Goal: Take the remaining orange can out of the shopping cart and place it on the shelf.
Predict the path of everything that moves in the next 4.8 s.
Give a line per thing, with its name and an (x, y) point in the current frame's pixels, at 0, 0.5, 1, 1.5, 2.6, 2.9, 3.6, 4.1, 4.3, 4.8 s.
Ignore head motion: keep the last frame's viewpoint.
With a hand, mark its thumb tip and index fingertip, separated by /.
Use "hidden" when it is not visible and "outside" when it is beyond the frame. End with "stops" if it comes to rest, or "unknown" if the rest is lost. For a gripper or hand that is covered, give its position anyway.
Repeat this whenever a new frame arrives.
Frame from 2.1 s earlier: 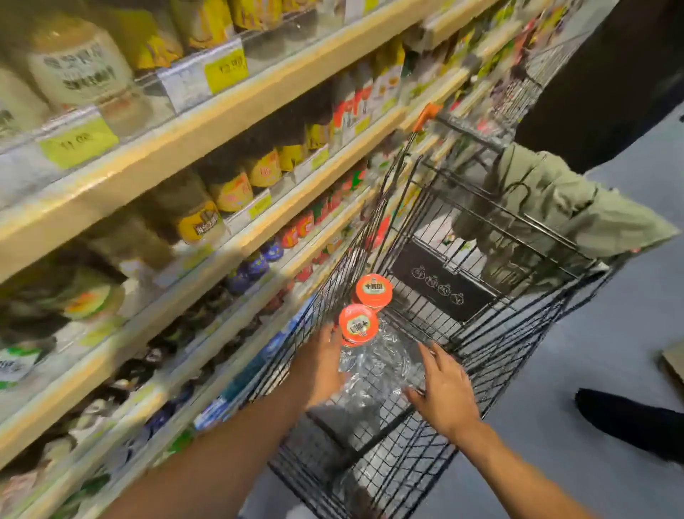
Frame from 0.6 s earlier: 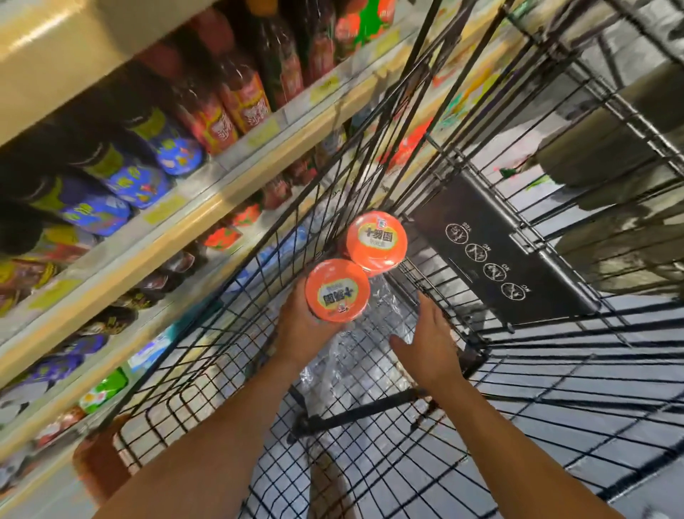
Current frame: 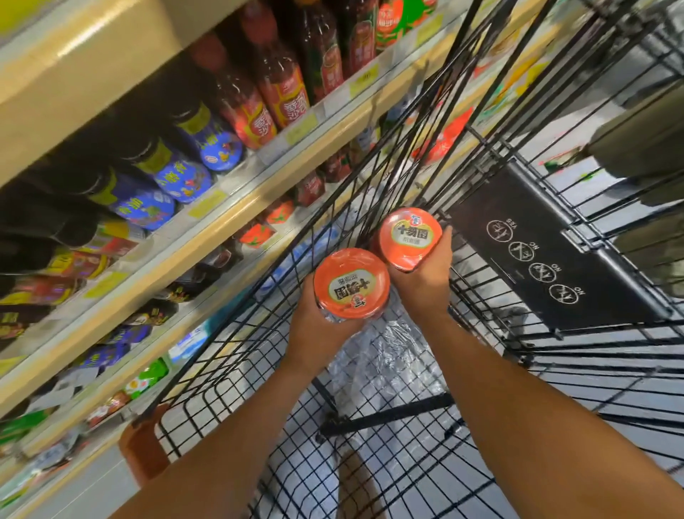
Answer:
orange round tub with orange lid: (351, 287) (341, 298) (314, 335) hidden hidden hidden hidden hidden hidden hidden
orange round tub with orange lid: (410, 240) (422, 251) (506, 244) hidden hidden hidden hidden hidden hidden hidden
left hand: (370, 319)/(332, 270) (361, 334)/(323, 281) (347, 403)/(282, 296) unknown
right hand: (374, 260)/(442, 233) (392, 267)/(438, 234) (458, 300)/(558, 200) unknown

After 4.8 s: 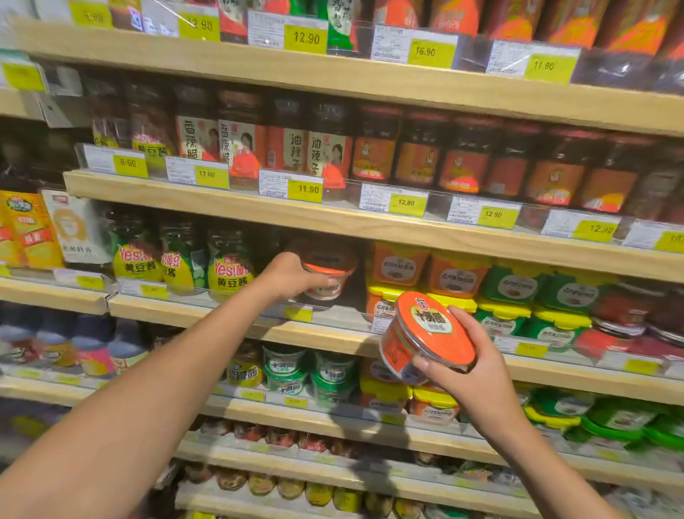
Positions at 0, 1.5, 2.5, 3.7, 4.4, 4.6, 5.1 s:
orange round tub with orange lid: (325, 276) (334, 270) hidden (330, 277) (330, 277) (326, 272) (345, 273)
orange round tub with orange lid: (426, 339) (414, 351) (312, 279) (337, 248) (337, 249) (333, 248) (347, 248)
left hand: (335, 285)/(318, 278) (316, 290)/(338, 287) (334, 297)/(307, 270) (336, 259)/(328, 250) (328, 263)/(323, 259) (319, 277)/(308, 292) (381, 347)/(378, 297)
right hand: (410, 362)/(446, 303) (400, 378)/(434, 316) (346, 316)/(340, 278) (339, 273)/(329, 282) (338, 269)/(336, 271) (335, 271)/(336, 278) (421, 337)/(432, 293)

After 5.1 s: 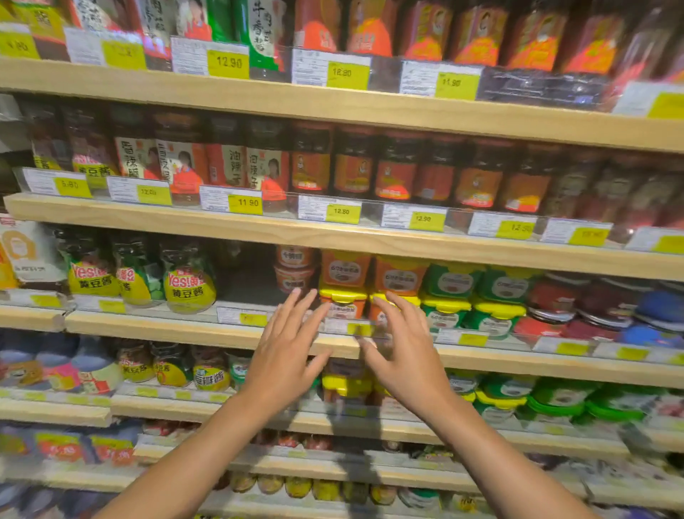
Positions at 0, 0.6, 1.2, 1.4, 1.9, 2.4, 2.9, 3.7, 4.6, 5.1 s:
left hand: (330, 349)/(326, 302) outside outside outside outside outside outside outside outside outside
right hand: (363, 338)/(374, 296) outside outside outside outside outside outside outside outside outside

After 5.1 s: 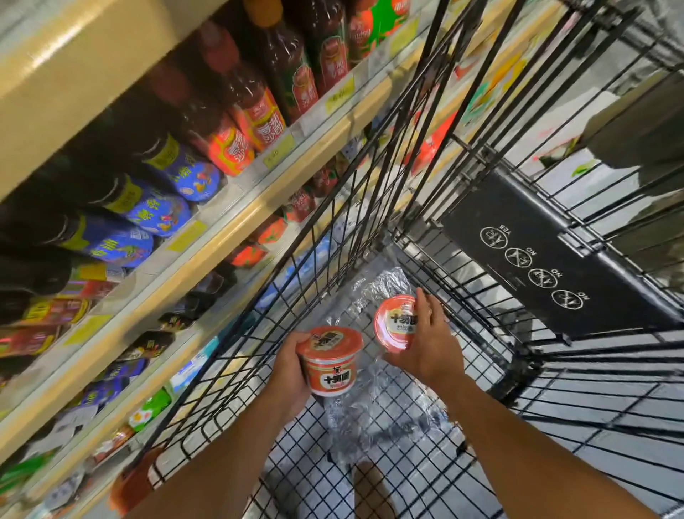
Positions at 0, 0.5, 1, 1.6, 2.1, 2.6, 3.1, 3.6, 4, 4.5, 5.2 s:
orange round tub with orange lid: (330, 361) (333, 366) (308, 454) hidden hidden hidden hidden hidden hidden hidden hidden
orange round tub with orange lid: (399, 323) (411, 329) (498, 492) hidden hidden hidden hidden hidden hidden hidden hidden
left hand: (308, 335)/(327, 337) (311, 337)/(335, 341) (229, 347)/(338, 378) unknown
right hand: (378, 358)/(420, 289) (390, 365)/(427, 308) outside/(539, 379) unknown

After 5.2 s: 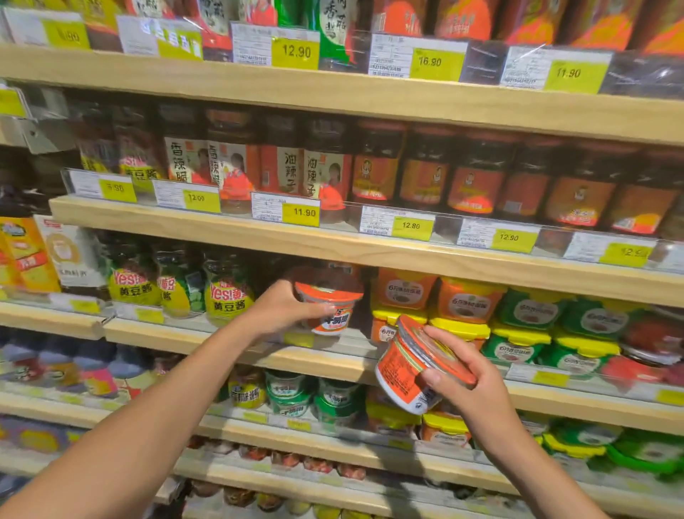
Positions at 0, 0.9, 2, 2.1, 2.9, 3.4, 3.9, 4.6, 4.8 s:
orange round tub with orange lid: (327, 308) (336, 312) (332, 314) (332, 315) (320, 325) stops
orange round tub with orange lid: (421, 366) (404, 366) (393, 360) (394, 361) (358, 314) (328, 290) stops
left hand: (336, 315)/(325, 302) (320, 324)/(308, 311) (324, 319)/(322, 295) (323, 319)/(324, 291) (336, 360)/(331, 303) (332, 311)/(318, 275) (334, 301)/(317, 289) (329, 268)/(333, 283) (330, 270)/(339, 279)
right hand: (427, 379)/(426, 330) (406, 375)/(413, 331) (395, 371)/(403, 327) (391, 370)/(402, 327) (334, 323)/(374, 281) (351, 312)/(358, 275) (350, 311)/(369, 278) (328, 298)/(350, 295) (329, 295)/(348, 294)

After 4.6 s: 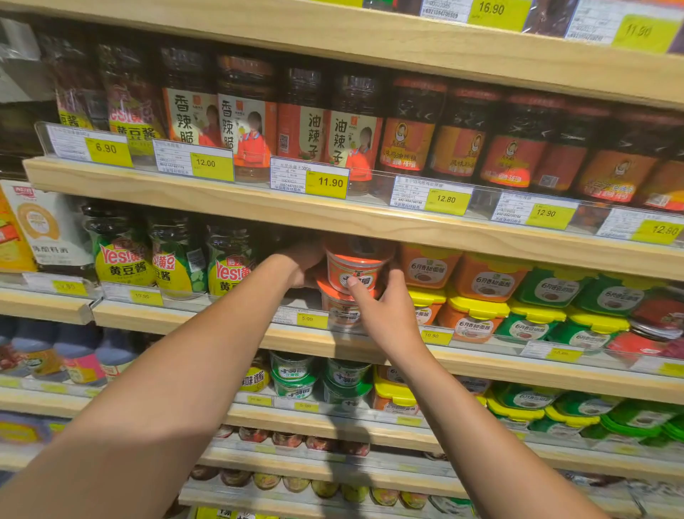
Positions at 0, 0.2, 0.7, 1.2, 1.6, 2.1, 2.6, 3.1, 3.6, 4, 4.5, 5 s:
left hand: (343, 246)/(345, 262) (342, 248)/(350, 258) (352, 246)/(351, 257) (318, 242)/(336, 254) (324, 246)/(350, 257) (316, 251)/(338, 250) (338, 288)/(334, 272) (342, 319)/(365, 296) (410, 307)/(404, 284) (407, 307)/(406, 286) (350, 287)/(324, 265) (364, 297)/(331, 271)
right hand: (351, 277)/(371, 274) (351, 274)/(369, 273) (354, 273)/(368, 277) (355, 275)/(365, 278) (370, 273)/(365, 289) (375, 261)/(369, 265) (352, 284)/(362, 266) (443, 314)/(450, 276) (427, 314)/(439, 278) (430, 317)/(439, 272) (414, 279)/(431, 285) (418, 280)/(431, 282)

